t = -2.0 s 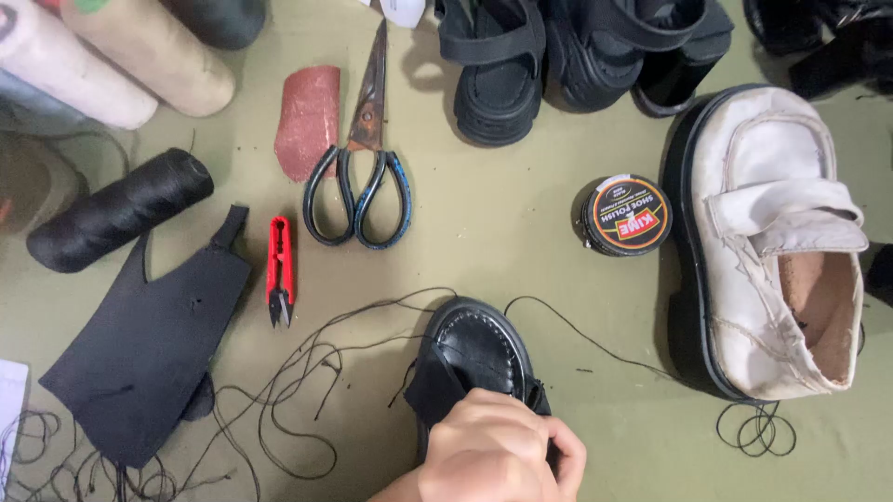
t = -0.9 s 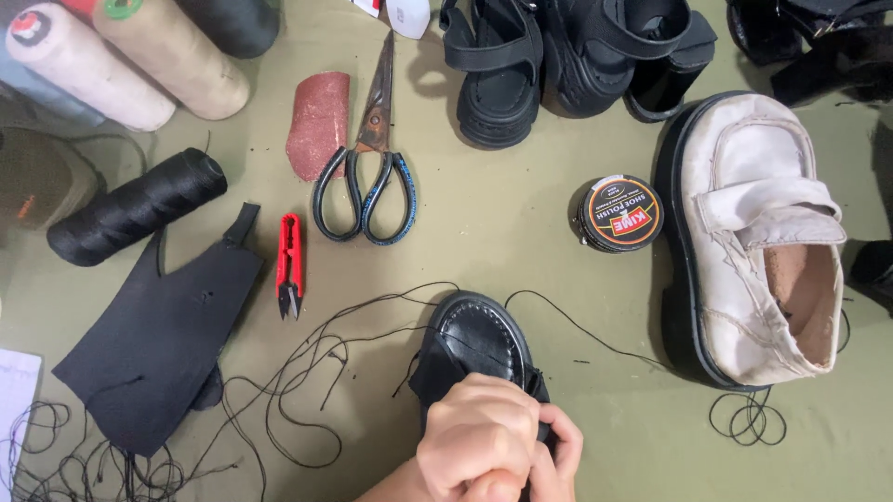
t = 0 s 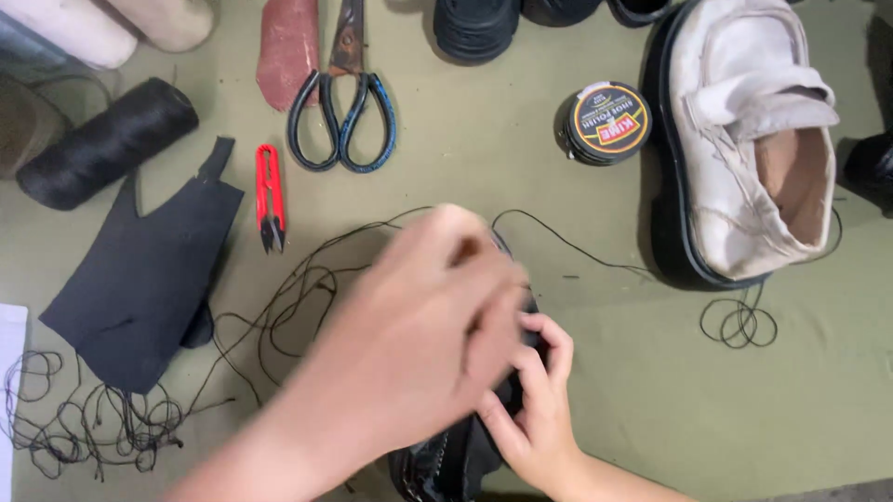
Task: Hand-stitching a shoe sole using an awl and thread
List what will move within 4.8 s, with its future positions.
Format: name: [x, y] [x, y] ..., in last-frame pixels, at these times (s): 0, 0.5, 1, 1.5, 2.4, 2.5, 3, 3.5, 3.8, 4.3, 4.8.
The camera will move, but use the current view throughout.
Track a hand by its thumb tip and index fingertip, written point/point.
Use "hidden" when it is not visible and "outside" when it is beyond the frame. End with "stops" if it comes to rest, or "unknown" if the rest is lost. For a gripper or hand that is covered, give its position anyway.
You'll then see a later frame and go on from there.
black thick-soled sandal: [467, 425] [471, 422] [455, 373] [459, 346] [457, 306] [462, 307] [481, 322] [621, 267] [614, 266] [608, 384] [630, 462]
wooden-handled awl: hidden [474, 335] [325, 374] [366, 307] [399, 283] [399, 281] [410, 303] [530, 413] [557, 412] [518, 442] [522, 445]
black stitching thread: [575, 247] [575, 247] [791, 413] [507, 286] [524, 301] [526, 305] [551, 331] [827, 275] [832, 267] [850, 296] [888, 321]
left hand: [509, 292]/[508, 301] [436, 355]/[447, 364] [327, 403]/[329, 376] [368, 329]/[385, 285] [381, 234]/[368, 274] [375, 234]/[363, 275] [392, 250]/[370, 295] [527, 487]/[528, 389] [532, 469]/[513, 379] [505, 488]/[534, 409] [511, 485]/[523, 402]
right hand: [479, 393]/[494, 355] [581, 370]/[604, 311] outside/[479, 195] [458, 457]/[471, 190] [445, 405]/[494, 220] [446, 411]/[501, 221] [472, 443]/[545, 247] [779, 262]/[693, 191] [754, 273]/[655, 223] [751, 436]/[573, 232] outside/[538, 289]

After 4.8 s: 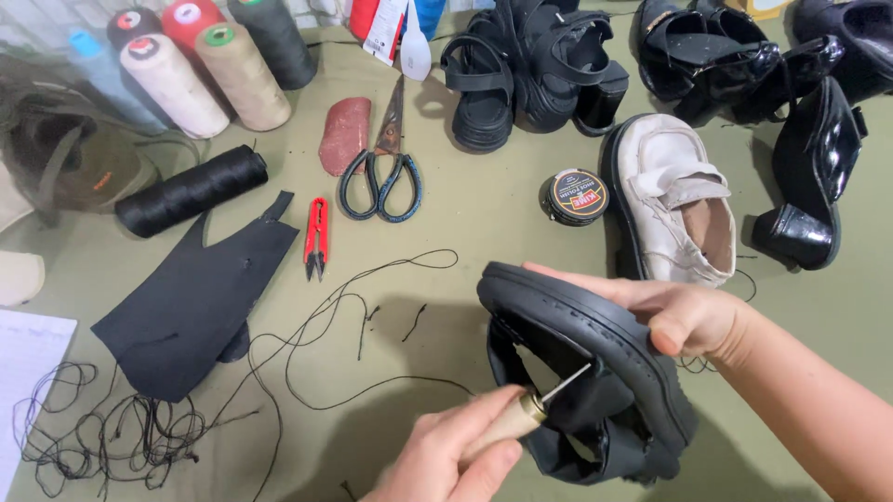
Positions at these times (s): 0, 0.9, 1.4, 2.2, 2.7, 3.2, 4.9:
black thick-soled sandal: [593, 370] [527, 295] [516, 286] [531, 270] [511, 261] [443, 343] [536, 357]
wooden-handled awl: [516, 417] hidden hidden hidden hidden [355, 312] [480, 478]
black stitching thread: [744, 286] [565, 245] [563, 239] [581, 216] [548, 210] [571, 298] [575, 279]
left hand: [508, 444]/[516, 388] [420, 238]/[438, 203] [442, 222]/[453, 188] [452, 210]/[464, 184] [417, 193]/[430, 155] [335, 335]/[361, 305] [493, 487]/outside
right hand: [666, 341]/[526, 278] [493, 368]/[469, 243] [484, 350]/[469, 230] [498, 333]/[477, 230] [475, 311]/[463, 208] [492, 337]/[506, 251] [584, 425]/[487, 326]

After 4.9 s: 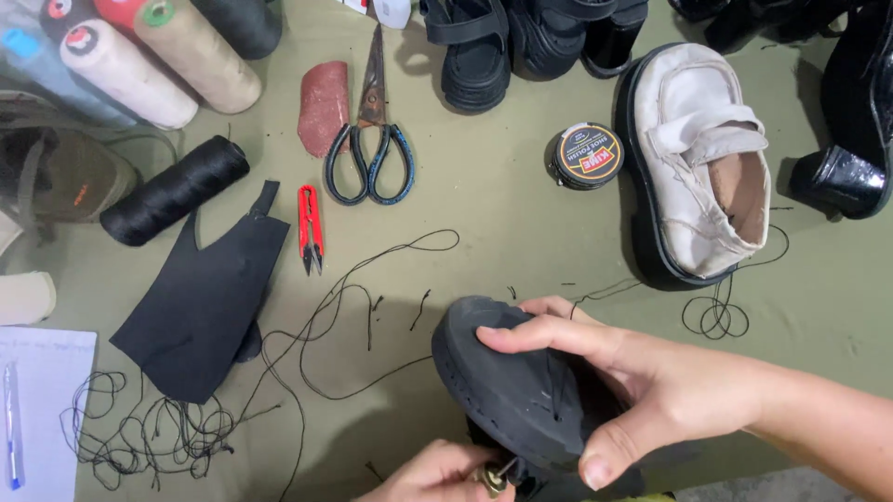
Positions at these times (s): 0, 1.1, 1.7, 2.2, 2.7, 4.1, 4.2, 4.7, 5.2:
black thick-soled sandal: [537, 390] [538, 387] [535, 394] [495, 334] [501, 379] [508, 372] [500, 393] [505, 400] [488, 386]
wooden-handled awl: [491, 478] [490, 453] [504, 457] [430, 363] hidden [458, 422] hidden hidden hidden
black stitching thread: [579, 301] [570, 304] [567, 302] [568, 288] [586, 294] [592, 311] [582, 322] [579, 327] [558, 319]
left hand: [504, 489]/[491, 500] [511, 476]/[492, 462] [510, 461]/[499, 457] [438, 374]/[424, 356] [468, 428]/[454, 407] [477, 440]/[467, 417] [467, 466]/[472, 450] [475, 454]/[500, 418] outside
right hand: [587, 479]/[487, 347] [589, 472]/[485, 359] [591, 481]/[480, 367] [482, 448]/[463, 287] [544, 481]/[461, 364] [547, 488]/[473, 335] outside/[461, 358] outside/[456, 377] outside/[438, 437]

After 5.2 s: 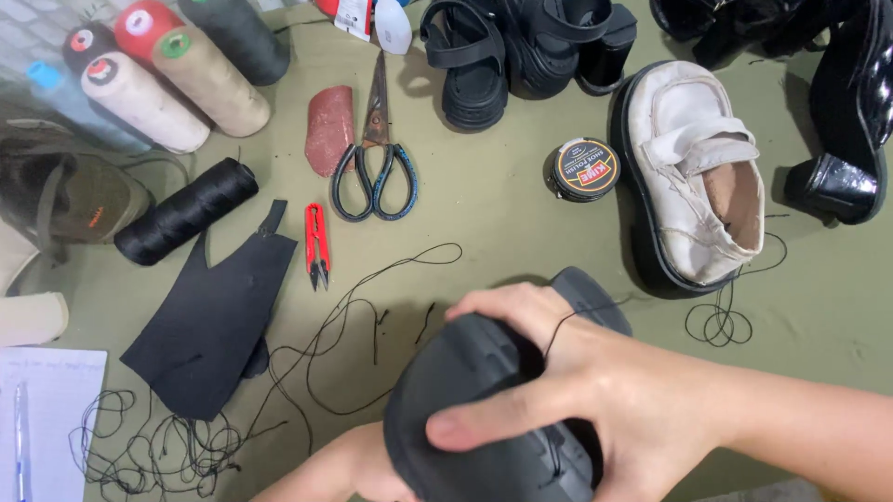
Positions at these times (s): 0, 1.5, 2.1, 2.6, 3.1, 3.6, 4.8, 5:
black thick-soled sandal: [495, 390] [534, 393] [536, 427] [523, 370] [534, 370] [527, 403] [544, 359] [535, 381]
black stitching thread: [561, 323] [629, 345] [622, 368] [613, 339] [620, 330] [606, 324] [620, 283] [606, 302]
left hand: outside [461, 432]/[454, 413] [471, 461]/[468, 463] [464, 417]/[464, 416] [473, 409]/[470, 387] [474, 458]/[470, 467] [489, 422]/[498, 422] [476, 437]/[476, 441]
right hand: outside/[447, 440] outside/[506, 347] outside/[501, 387] [494, 461]/[472, 337] [498, 488]/[484, 312] [550, 500]/[472, 368] [586, 465]/[498, 313] [586, 492]/[486, 355]

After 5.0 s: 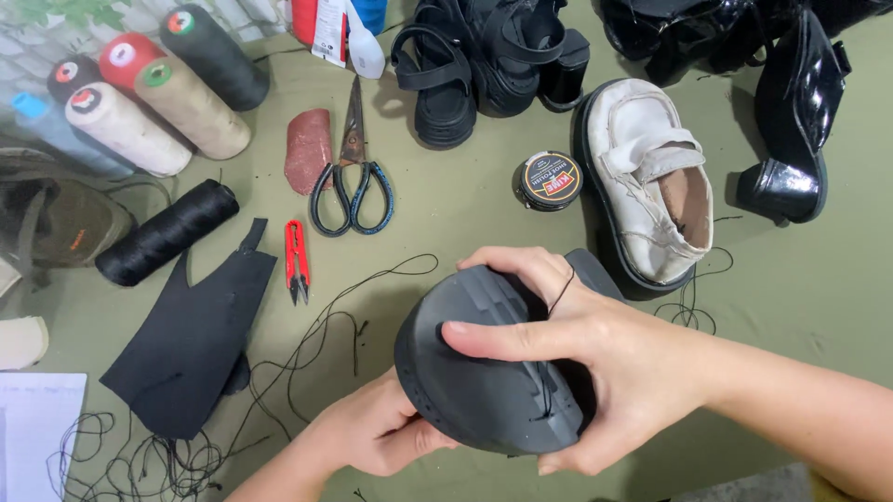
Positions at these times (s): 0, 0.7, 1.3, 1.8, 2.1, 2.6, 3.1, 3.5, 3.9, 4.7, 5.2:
black thick-soled sandal: [500, 370] [515, 395] [522, 406] [504, 379] [501, 348] [505, 350] [507, 366] [498, 339] [463, 318] [437, 336] [433, 351]
wooden-handled awl: hidden hidden hidden hidden hidden [445, 379] [437, 401] [430, 334] [391, 299] hidden hidden
black stitching thread: [561, 293] [572, 324] [566, 341] [554, 320] [570, 297] [579, 297] [556, 296] [544, 275] [570, 301] [471, 246] [482, 264]
left hand: [451, 431]/[453, 437] [472, 461]/[467, 460] [509, 487]/[486, 499] [476, 406]/[498, 379] [443, 373]/[463, 351] [441, 379]/[457, 378] [435, 384]/[472, 389] [434, 338]/[437, 349] [390, 306]/[402, 315] [357, 323]/[362, 328] [356, 317]/[339, 335]
right hand: [551, 474]/[451, 345] outside/[467, 369] outside/[469, 378] outside/[444, 323] [500, 451]/[466, 277] [507, 436]/[481, 287] [503, 441]/[463, 290] [489, 373]/[470, 253] [460, 330]/[450, 244] [644, 57]/[615, 84] unknown

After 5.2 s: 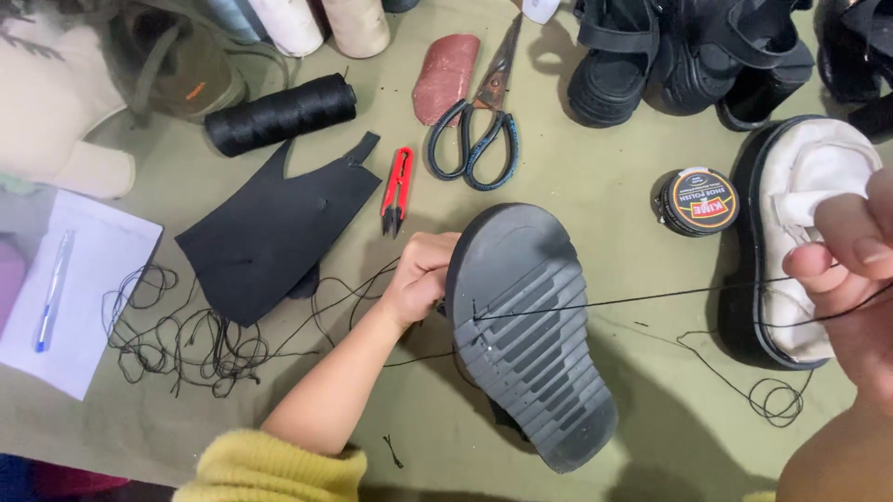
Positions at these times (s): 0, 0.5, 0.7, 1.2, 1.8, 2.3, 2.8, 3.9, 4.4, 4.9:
black thick-soled sandal: [530, 335] [518, 340] [499, 354] [500, 360] [505, 352] [558, 312] [614, 314] [679, 312] [667, 307] [679, 316]
wooden-handled awl: hidden hidden hidden hidden hidden hidden [571, 366] [628, 379] [601, 368] [620, 383]
black stitching thread: [630, 266] [642, 293] [632, 290] [628, 283] [627, 273] [646, 266] [632, 258] [712, 251] [703, 267] [714, 259]
left hand: [462, 271]/[435, 281] [462, 270]/[437, 278] [460, 264]/[433, 271] [464, 264]/[437, 268] [457, 257]/[433, 266] [479, 257]/[476, 279] [588, 385]/[589, 357] [634, 395]/[635, 366] [567, 373]/[617, 348] [615, 393]/[648, 363]

